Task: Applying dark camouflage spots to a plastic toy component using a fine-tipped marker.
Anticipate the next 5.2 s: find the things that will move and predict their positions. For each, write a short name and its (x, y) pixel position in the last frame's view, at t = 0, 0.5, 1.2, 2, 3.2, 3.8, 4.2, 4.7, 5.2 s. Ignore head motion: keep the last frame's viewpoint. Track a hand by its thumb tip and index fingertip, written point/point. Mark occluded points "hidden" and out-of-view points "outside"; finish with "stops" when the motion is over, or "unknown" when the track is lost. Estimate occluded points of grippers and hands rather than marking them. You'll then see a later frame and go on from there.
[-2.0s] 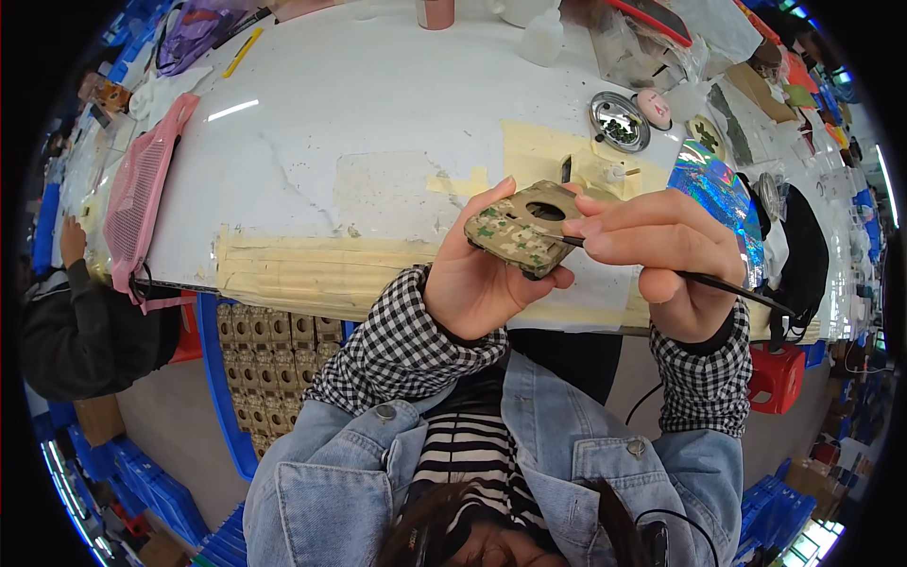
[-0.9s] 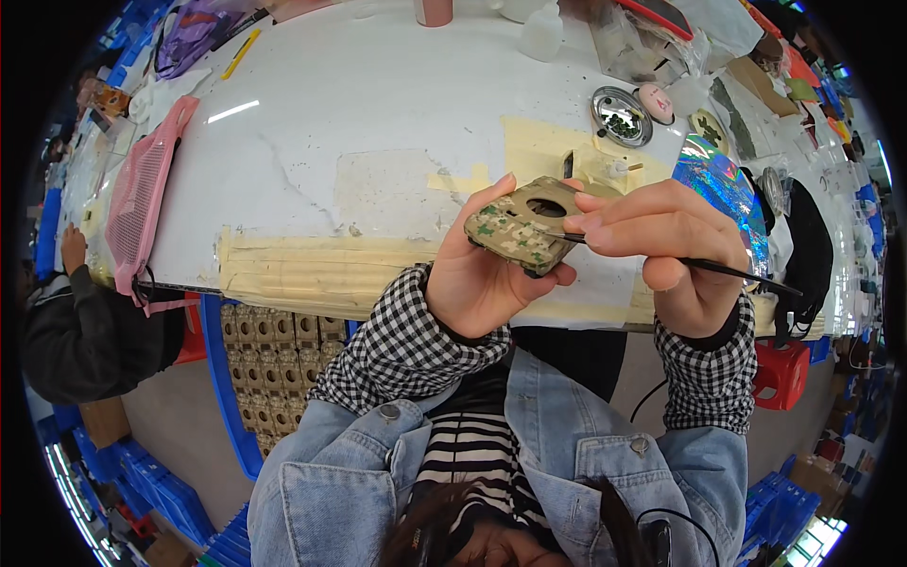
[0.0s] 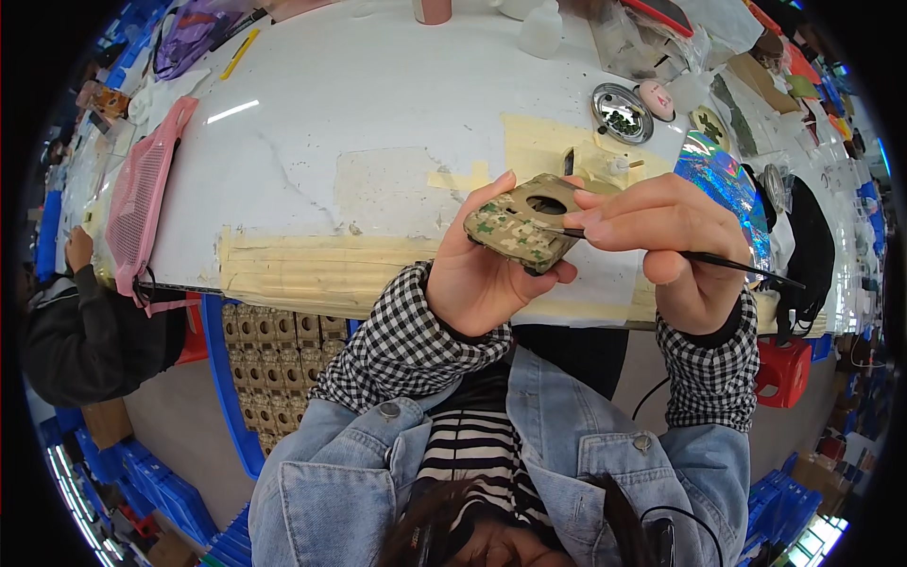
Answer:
camouflage plastic shell: (527, 221) (527, 222) (526, 222) (525, 222) (532, 224) (516, 190) (521, 196) (527, 201) (526, 202)
black tweezers: (687, 255) (685, 256) (685, 256) hidden (754, 230) (674, 206) (713, 225) (676, 219) (674, 219)
thin wooden toothpick: (635, 164) (635, 164) (635, 164) (635, 164) (635, 164) (637, 166) (645, 182) (607, 208) (605, 207)
left hand: (493, 173)/(572, 177) (493, 175)/(572, 176) (495, 175)/(572, 178) (494, 175)/(573, 180) (488, 170)/(568, 171) (449, 163)/(492, 137) (459, 167)/(490, 140) (479, 173)/(497, 139) unknown

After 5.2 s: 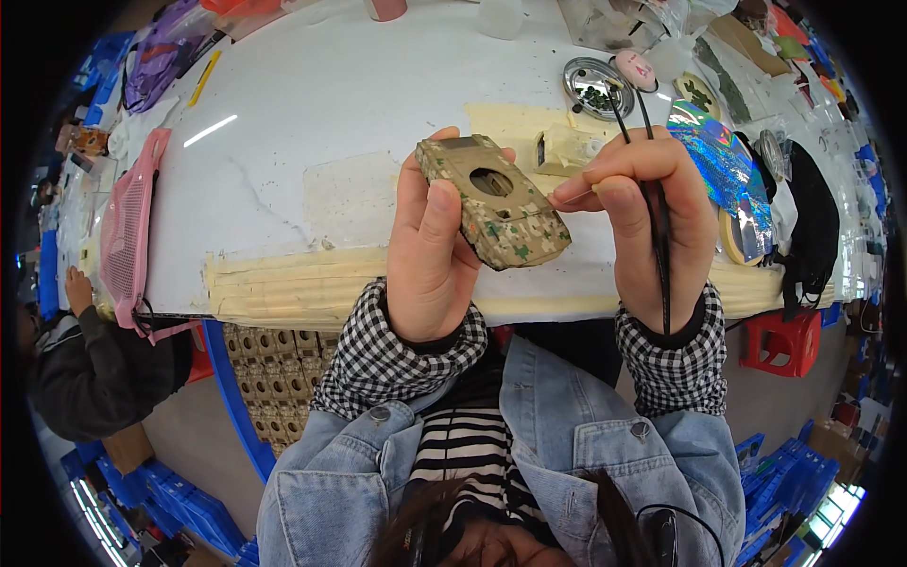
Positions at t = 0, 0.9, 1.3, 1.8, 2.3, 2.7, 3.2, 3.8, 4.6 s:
camouflage plastic shell: (493, 199) (492, 200) (485, 198) (482, 199) (335, 364) (265, 342) hidden hidden hidden
black tweezers: (656, 206) (695, 198) (666, 176) (673, 178) (724, 181) (786, 227) (814, 367) (810, 355) (766, 296)
thin wooden toothpick: (575, 198) (620, 175) (611, 138) (609, 149) hidden hidden hidden hidden hidden
right hand: (593, 177)/(598, 176) (650, 155)/(640, 149) (630, 131)/(642, 128) (639, 124)/(646, 118) (715, 114)/(693, 108) (794, 153)/(765, 131) (856, 315)/(836, 260) (840, 310)/(814, 266) (769, 242)/(747, 220)

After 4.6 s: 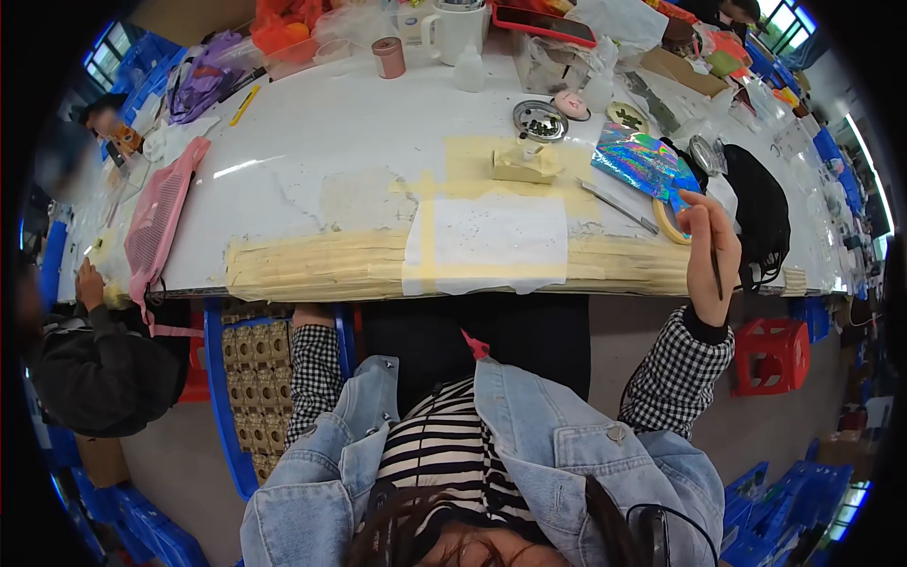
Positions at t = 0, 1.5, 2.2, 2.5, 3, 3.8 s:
black tweezers: (713, 252) (631, 232) (631, 232) (631, 232) (631, 232) hidden
holographic foil sheet: (645, 163) (645, 172) (641, 186) (648, 190) stops
black rectangular device: hidden (684, 164) (674, 160) (675, 165) (725, 154) (401, 316)
right hand: (703, 206)/(684, 200) (702, 212)/(716, 204) (698, 194)/(699, 192) (700, 179)/(705, 174) (752, 172)/(753, 164) (512, 363)/(456, 238)

